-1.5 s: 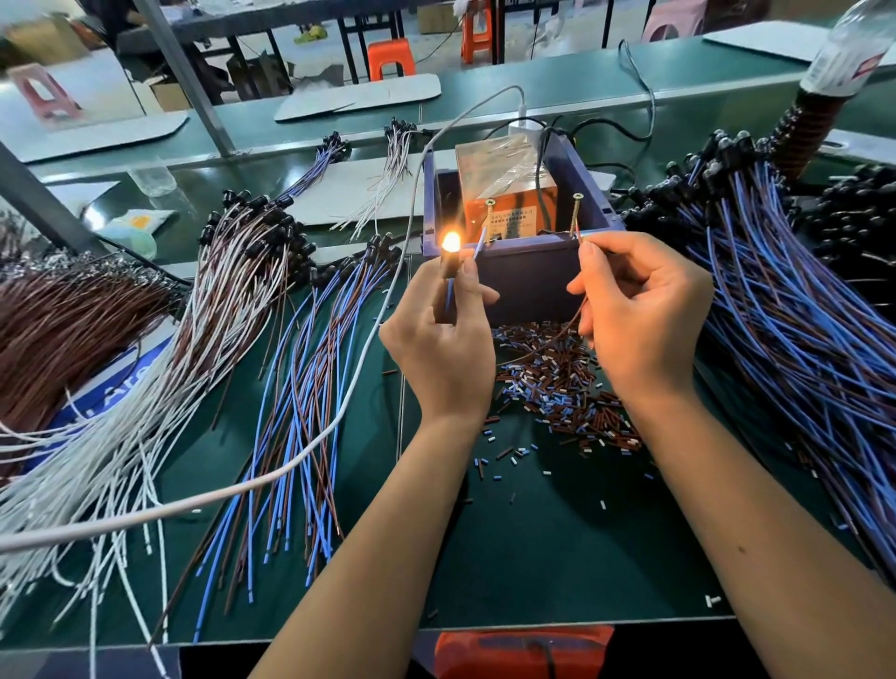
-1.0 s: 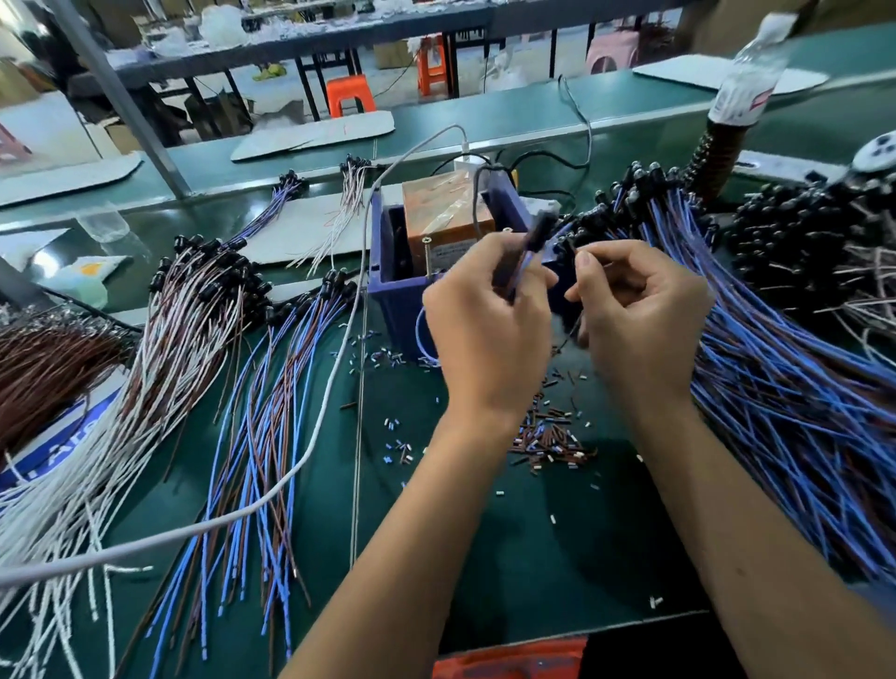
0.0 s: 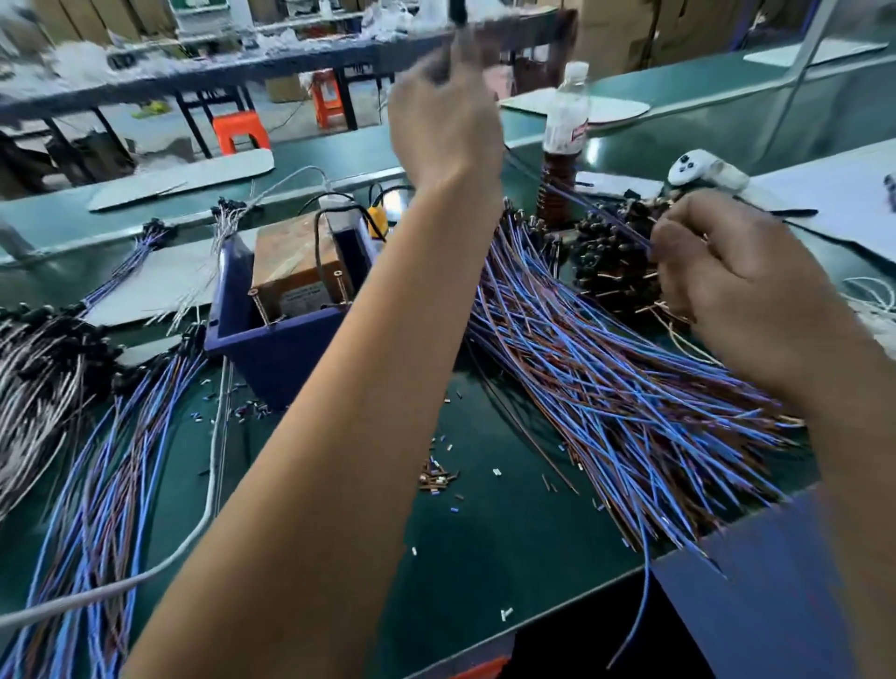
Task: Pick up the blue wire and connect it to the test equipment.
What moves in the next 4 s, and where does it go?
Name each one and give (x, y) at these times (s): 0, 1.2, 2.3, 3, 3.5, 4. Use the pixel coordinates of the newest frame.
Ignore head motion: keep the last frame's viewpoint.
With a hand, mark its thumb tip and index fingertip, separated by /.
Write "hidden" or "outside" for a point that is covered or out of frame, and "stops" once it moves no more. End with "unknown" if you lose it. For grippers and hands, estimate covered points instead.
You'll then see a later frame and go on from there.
blue and brown wire with lamp: hidden hidden (190, 513) (183, 494) (139, 338) (324, 335)

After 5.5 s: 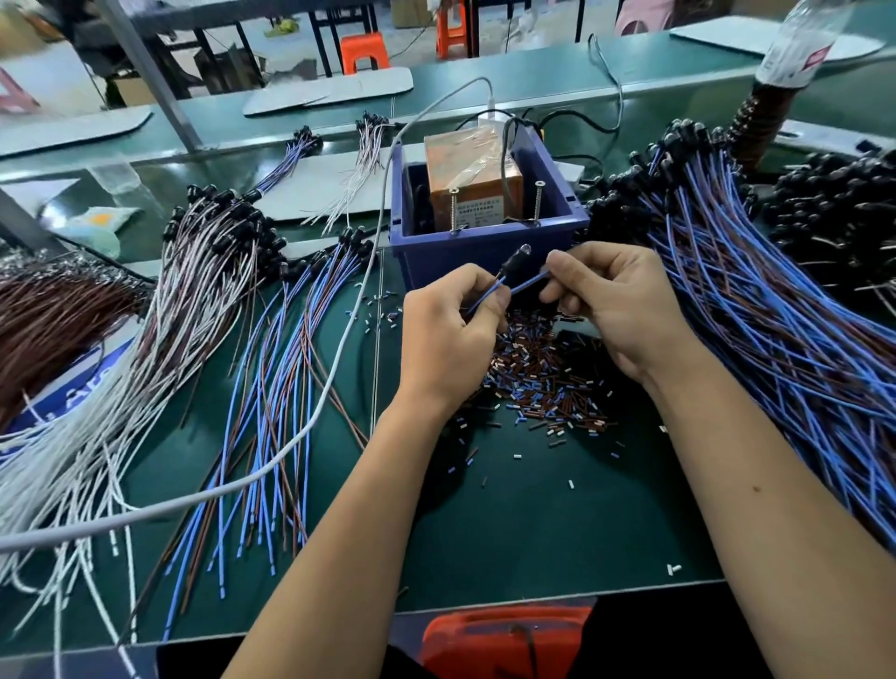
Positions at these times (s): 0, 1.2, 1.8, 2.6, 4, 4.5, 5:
blue and brown wire with lamp: (486, 295) (480, 297) (453, 273) (404, 268) (399, 269) (607, 166) (843, 151)
left hand: (495, 292)/(495, 312) (490, 292)/(484, 313) (464, 269)/(470, 290) (419, 248)/(427, 252) (423, 260)/(435, 270) (633, 172)/(650, 179) outside
right hand: (550, 255)/(548, 273) (531, 263)/(531, 279) (539, 257)/(538, 257) (559, 235)/(553, 242) (561, 231)/(551, 251) (763, 179)/(850, 88) outside/(807, 189)

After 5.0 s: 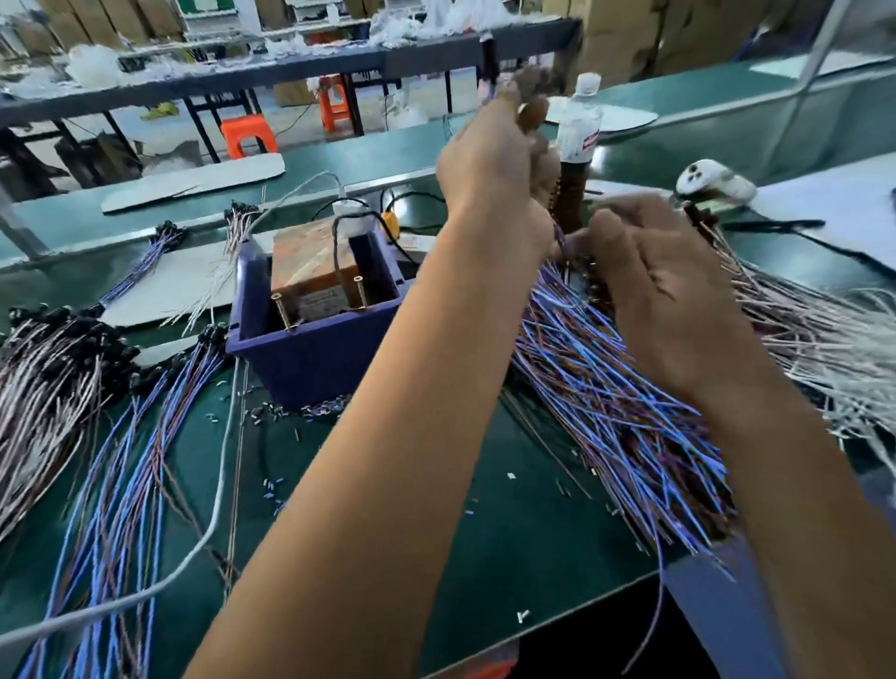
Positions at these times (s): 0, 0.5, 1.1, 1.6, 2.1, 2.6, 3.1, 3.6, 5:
blue and brown wire with lamp: (560, 241) (576, 233) (553, 289) hidden hidden hidden hidden hidden hidden
blue and brown wire with lamp: hidden hidden hidden hidden hidden (163, 434) (169, 416) (198, 378) (360, 378)
left hand: (519, 104)/(543, 102) (483, 162)/(517, 169) (520, 229)/(491, 296) (174, 458)/(154, 480) (123, 401)/(125, 391) (161, 375)/(159, 382) (97, 301)/(118, 287) (35, 273)/(55, 253) (346, 374)/(350, 389)
right hand: (593, 217)/(547, 270) (624, 264)/(625, 291) (576, 305)/(590, 319) (210, 472)/(226, 487) (179, 442)/(199, 461) (167, 436)/(182, 458) (148, 387)/(130, 428) (333, 368)/(340, 382) (382, 338)/(383, 362)

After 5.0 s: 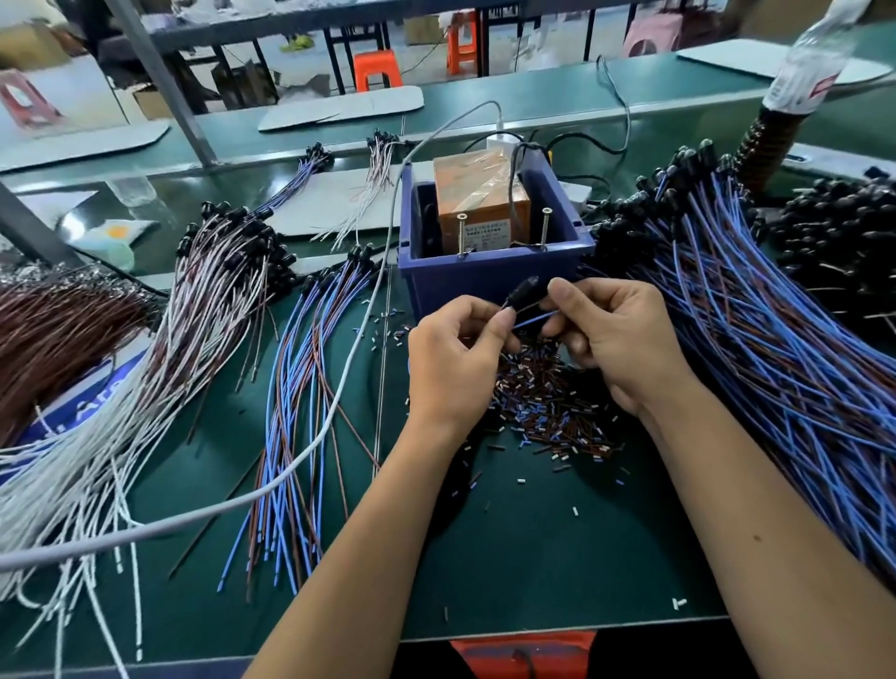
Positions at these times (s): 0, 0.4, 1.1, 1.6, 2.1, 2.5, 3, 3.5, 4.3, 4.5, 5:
blue and brown wire with lamp: (521, 319) (512, 314) (489, 283) (482, 280) (417, 298) (422, 295) (428, 288) (429, 288) (782, 223) (775, 188) (773, 291)
left hand: (505, 313)/(507, 328) (494, 305)/(494, 320) (476, 291)/(478, 301) (480, 290)/(480, 299) (422, 283)/(425, 284) (431, 281)/(436, 280) (435, 280)/(446, 289) (438, 281)/(445, 282) (735, 125)/(786, 124) (707, 94)/(740, 89) (713, 186)/(694, 191)
right hand: (557, 280)/(548, 307) (544, 289)/(547, 314) (500, 302)/(491, 302) (499, 298)/(497, 298) (567, 263)/(560, 272) (570, 262)/(557, 271) (562, 262)/(551, 275) (575, 262)/(562, 270) (815, 221)/(821, 173) (838, 230)/(829, 216) (813, 336)/(823, 337)

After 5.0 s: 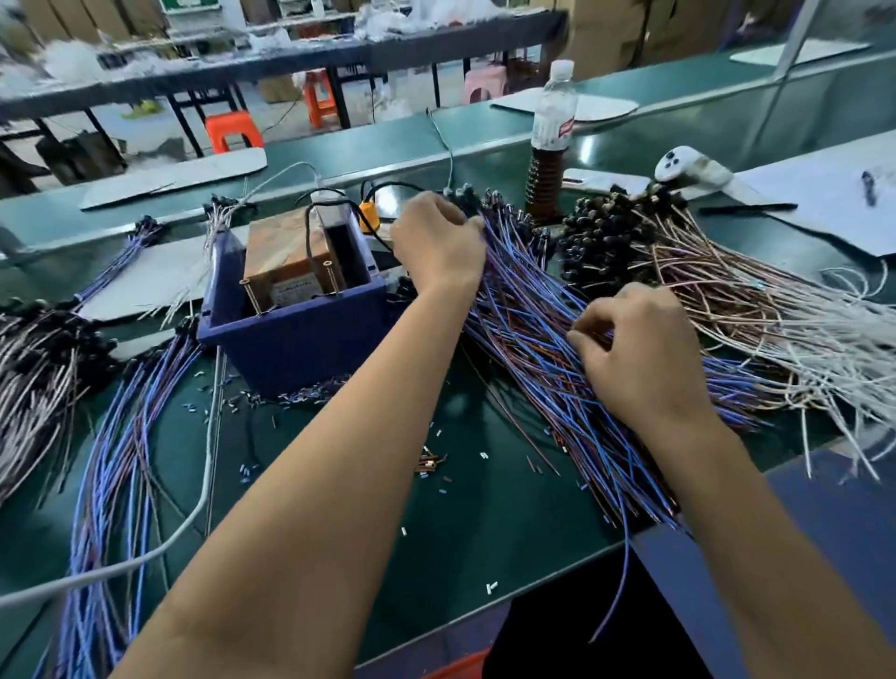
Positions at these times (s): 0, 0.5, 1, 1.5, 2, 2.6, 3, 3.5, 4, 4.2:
blue and brown wire with lamp: hidden hidden hidden hidden (151, 458) (130, 419) (97, 306) (326, 316) (313, 354) (328, 370)
left hand: (481, 220)/(466, 226) (481, 244)/(480, 293) (149, 406)/(139, 424) (149, 371)/(146, 365) (152, 383)/(139, 380) (96, 300)/(111, 301) outside (302, 312)/(308, 323) (300, 349)/(290, 376) (327, 357)/(327, 355)
right hand: (570, 328)/(578, 327) (483, 323)/(491, 327) (148, 478)/(174, 470) (143, 458)/(197, 470) (133, 434)/(189, 458) (95, 436)/(112, 457) (191, 341)/(178, 374) (324, 354)/(327, 362) (352, 334)/(365, 351) (348, 340)/(359, 361)

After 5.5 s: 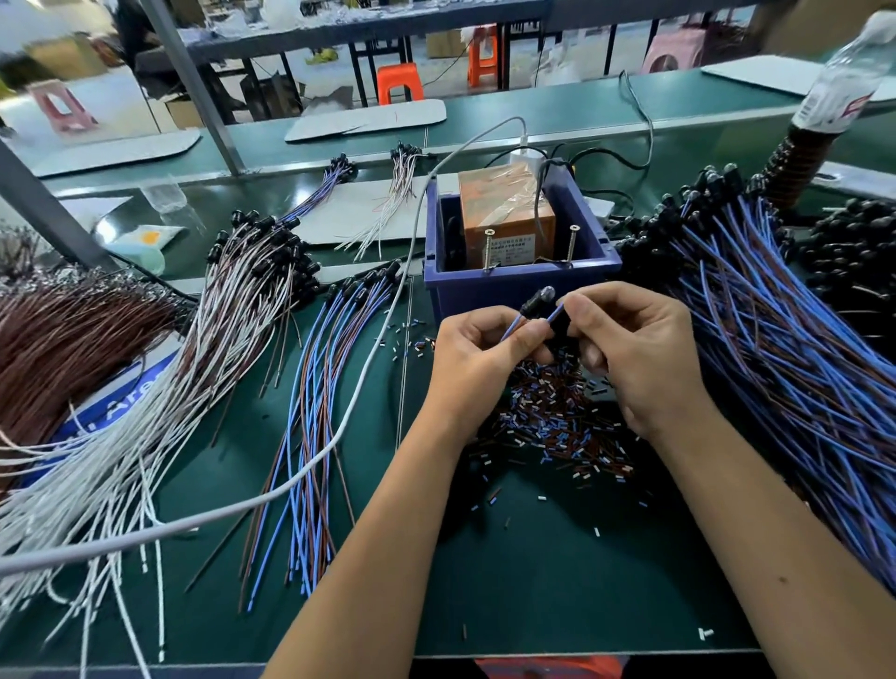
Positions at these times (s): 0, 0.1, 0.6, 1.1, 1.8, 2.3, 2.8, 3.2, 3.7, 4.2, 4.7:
blue and brown wire with lamp: (515, 325) (514, 323) (466, 312) (444, 305) (446, 310) (495, 274) (865, 231) outside (827, 317) hidden hidden
left hand: (539, 326)/(544, 341) (537, 324)/(545, 337) (479, 290)/(487, 308) (465, 283)/(471, 275) (466, 286)/(475, 289) (532, 257)/(547, 268) (857, 169)/outside (815, 132)/(850, 132) (771, 208)/(758, 214) (486, 412)/(499, 441) (340, 313)/(340, 305)
right hand: (570, 297)/(563, 305) (573, 294)/(570, 303) (585, 282)/(584, 296) (587, 277)/(575, 295) (585, 278)/(573, 295) (676, 271)/(657, 286) outside outside (861, 356)/outside (511, 349)/(525, 367) (353, 351)/(356, 349)

